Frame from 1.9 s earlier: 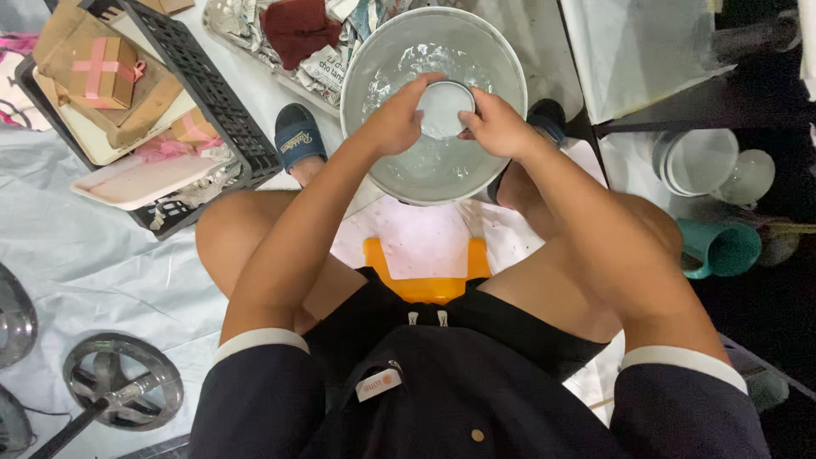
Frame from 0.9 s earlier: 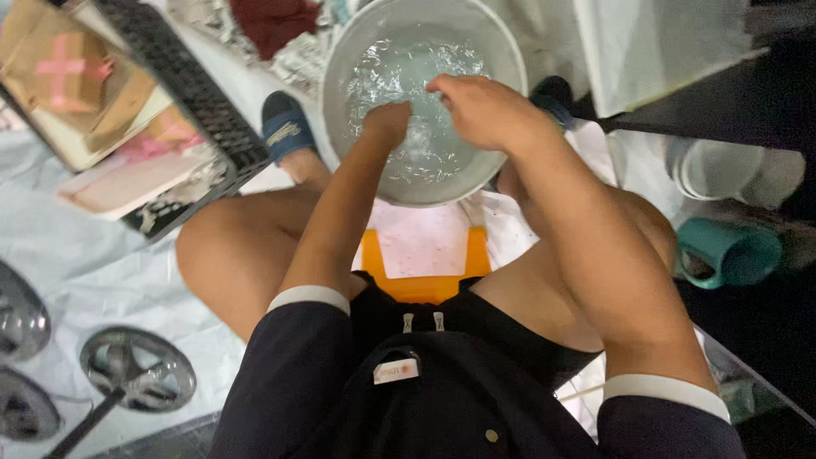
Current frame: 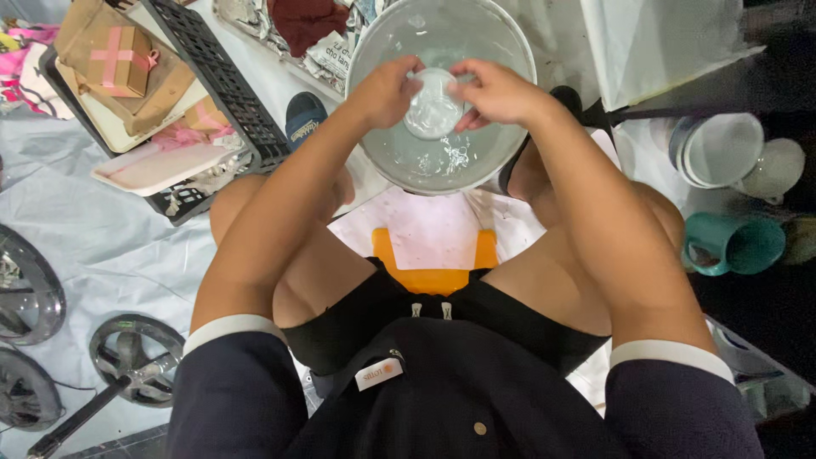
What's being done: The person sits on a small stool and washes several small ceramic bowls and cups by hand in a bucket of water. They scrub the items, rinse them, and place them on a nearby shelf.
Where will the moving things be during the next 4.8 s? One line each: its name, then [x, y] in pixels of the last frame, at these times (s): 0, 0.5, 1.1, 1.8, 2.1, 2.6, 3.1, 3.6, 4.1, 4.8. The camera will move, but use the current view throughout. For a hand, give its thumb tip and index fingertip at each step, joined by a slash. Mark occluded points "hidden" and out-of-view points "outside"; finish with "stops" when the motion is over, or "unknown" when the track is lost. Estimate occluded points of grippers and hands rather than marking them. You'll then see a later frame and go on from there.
small ceramic dish with blue patterned rim: [433, 105] [443, 90] [438, 80] [441, 58] [447, 43] [443, 61] [436, 114] [454, 137] [439, 85] [440, 73]
left hand: [417, 85]/[419, 77] [430, 84]/[421, 79] [423, 63]/[423, 52] [413, 30]/[420, 28] [426, 51]/[434, 25] [437, 68]/[434, 60] [412, 112]/[420, 92] [441, 124]/[445, 113] [422, 64]/[422, 61] [429, 70]/[426, 43]
right hand: [450, 88]/[450, 76] [455, 75]/[451, 85] [446, 68]/[440, 65] [446, 62]/[441, 53] [467, 54]/[442, 24] [453, 89]/[452, 29] [463, 102]/[460, 65] [466, 96]/[463, 63] [450, 70]/[457, 43] [441, 65]/[442, 54]

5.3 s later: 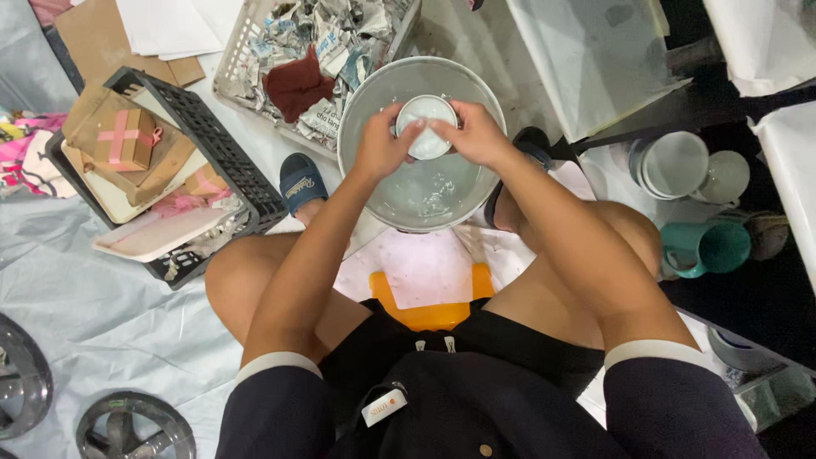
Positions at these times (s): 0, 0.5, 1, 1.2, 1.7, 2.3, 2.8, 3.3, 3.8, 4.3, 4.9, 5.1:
small ceramic dish with blue patterned rim: [426, 128] [426, 127] [418, 133] [425, 148] [440, 193] [422, 156] [422, 146] [427, 144] [426, 147] [421, 165] [435, 187] [430, 168]
left hand: [418, 123]/[416, 114] [409, 137]/[411, 121] [407, 139]/[405, 129] [415, 151]/[410, 146] [431, 179]/[437, 172] [413, 137]/[415, 134] [414, 146]/[408, 137] [417, 139]/[413, 136] [417, 150]/[418, 130] [406, 162]/[414, 157] [439, 173]/[432, 173] [427, 150]/[424, 156]
right hand: [434, 124]/[429, 117] [438, 132]/[436, 117] [434, 141]/[435, 116] [440, 150]/[441, 123] [454, 155]/[452, 132] [439, 150]/[447, 135] [432, 147]/[432, 147] [433, 147]/[433, 146] [438, 145]/[437, 147] [441, 153]/[430, 122] [457, 158]/[448, 141] [460, 150]/[455, 130]

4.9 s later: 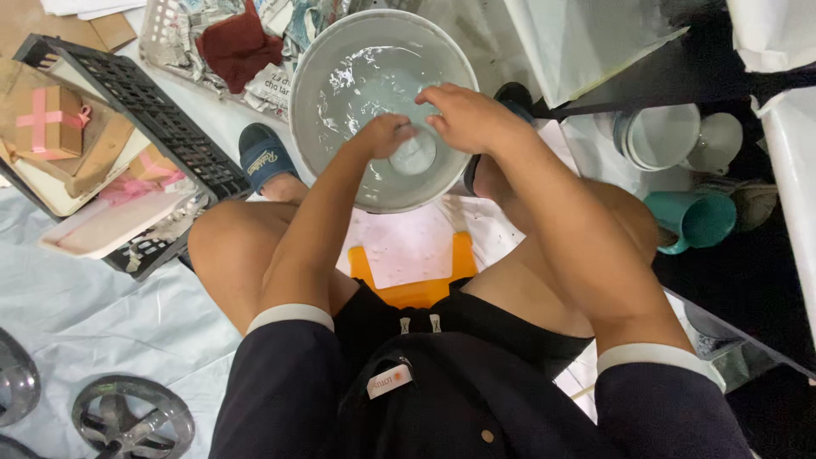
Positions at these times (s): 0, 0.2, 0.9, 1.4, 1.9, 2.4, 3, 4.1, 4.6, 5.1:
small ceramic dish with blue patterned rim: [412, 150] [403, 133] [396, 120] [398, 111] [393, 100] [402, 77] [589, 143] [706, 207] [742, 207] [742, 207]
left hand: [416, 135]/[408, 135] [401, 111]/[397, 117] [387, 112]/[390, 107] [387, 91]/[394, 89] [363, 89]/[383, 58] [369, 90]/[384, 67] [430, 76]/[445, 59] [425, 93]/[439, 78] [439, 90]/[456, 75] [433, 120]/[444, 99]
right hand: [432, 121]/[421, 102] [435, 112]/[429, 88] [420, 108]/[422, 104] [412, 97]/[409, 90] [422, 82]/[397, 67] [434, 64]/[419, 45] [609, 125]/[593, 117] [682, 209]/[661, 212] [659, 210]/[645, 209] outside

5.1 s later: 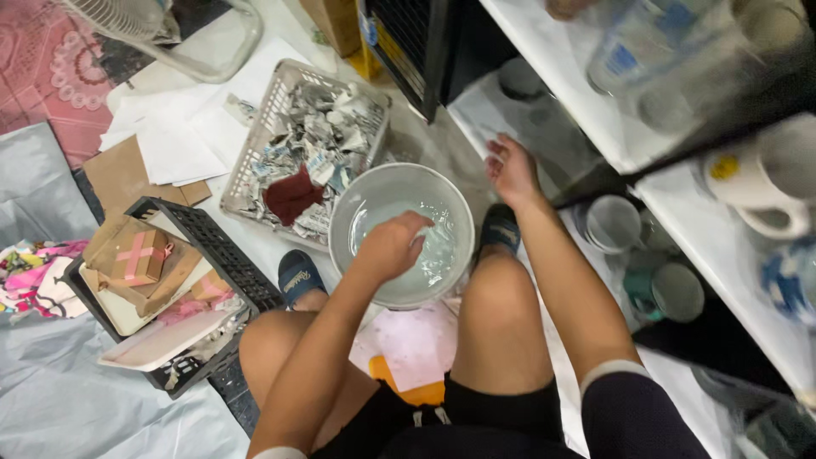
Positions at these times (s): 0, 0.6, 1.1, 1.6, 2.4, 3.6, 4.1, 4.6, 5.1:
small white ceramic dish with dark patch: [522, 79] [521, 71] [404, 202] [381, 228] [390, 242] [381, 196] [386, 203] [386, 200] [391, 218]
left hand: [424, 239]/[431, 223] [406, 242]/[412, 225] [400, 208]/[394, 195] [376, 225]/[365, 222] [396, 252]/[399, 249] [377, 199]/[372, 186] [380, 209]/[374, 193] [383, 213]/[383, 194] [374, 225]/[375, 222]
right hand: [504, 136]/[498, 136] [517, 85]/[510, 92] [434, 189]/[439, 190] [420, 202]/[418, 160] [434, 205]/[428, 185] [393, 184]/[391, 191] [395, 197]/[394, 199] [406, 198]/[391, 185] [406, 212]/[401, 193]

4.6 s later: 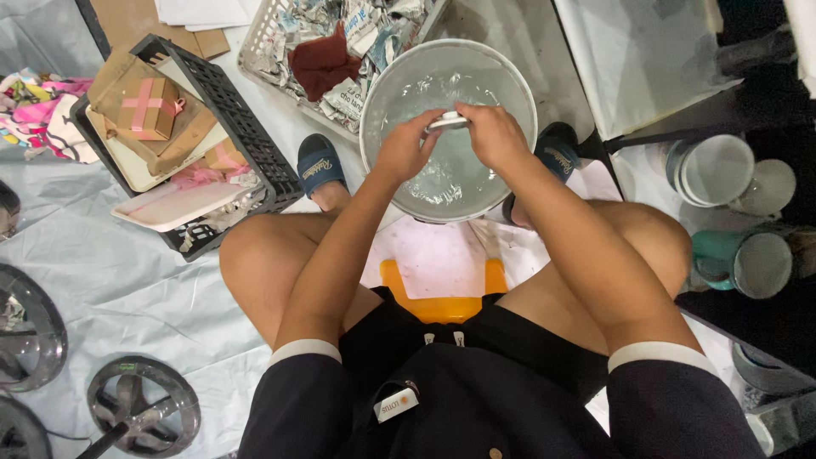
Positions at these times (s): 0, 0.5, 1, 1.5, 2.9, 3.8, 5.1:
small white ceramic dish with dark patch: [447, 121] [440, 142] [442, 187] [448, 152] [450, 104] [435, 146] [452, 120]
left hand: [437, 135]/[442, 112] [421, 145]/[421, 141] [431, 184]/[426, 178] [434, 151]/[429, 154] [436, 118]/[448, 82] [419, 138]/[422, 136] [443, 111]/[443, 110]
right hand: [468, 122]/[455, 102] [469, 141]/[467, 116] [483, 136]/[477, 115] [468, 118]/[470, 117] [474, 110]/[459, 87] [486, 150]/[482, 122] [455, 121]/[453, 118]

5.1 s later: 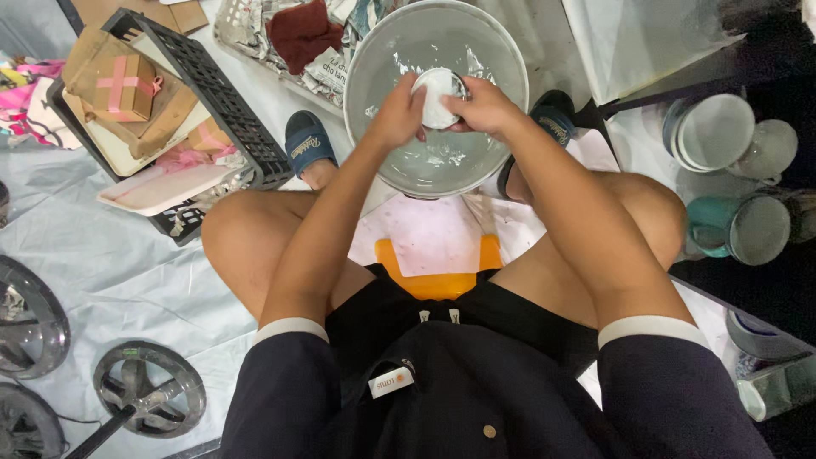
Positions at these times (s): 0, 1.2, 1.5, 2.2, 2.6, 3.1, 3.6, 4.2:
small white ceramic dish with dark patch: [439, 98] [437, 82] [440, 83] [432, 141] [458, 146] [445, 94] [433, 95] [442, 92]
left hand: [429, 89]/[430, 88] [426, 96]/[425, 63] [431, 90]/[438, 72] [418, 136]/[416, 126] [445, 137]/[445, 130] [423, 89]/[424, 80] stops
right hand: [441, 99]/[440, 96] [457, 82]/[434, 64] [447, 104]/[437, 62] [475, 124]/[471, 94] [479, 120]/[472, 90] [456, 91]/[467, 69] [446, 83]/[438, 80] [454, 83]/[447, 73]

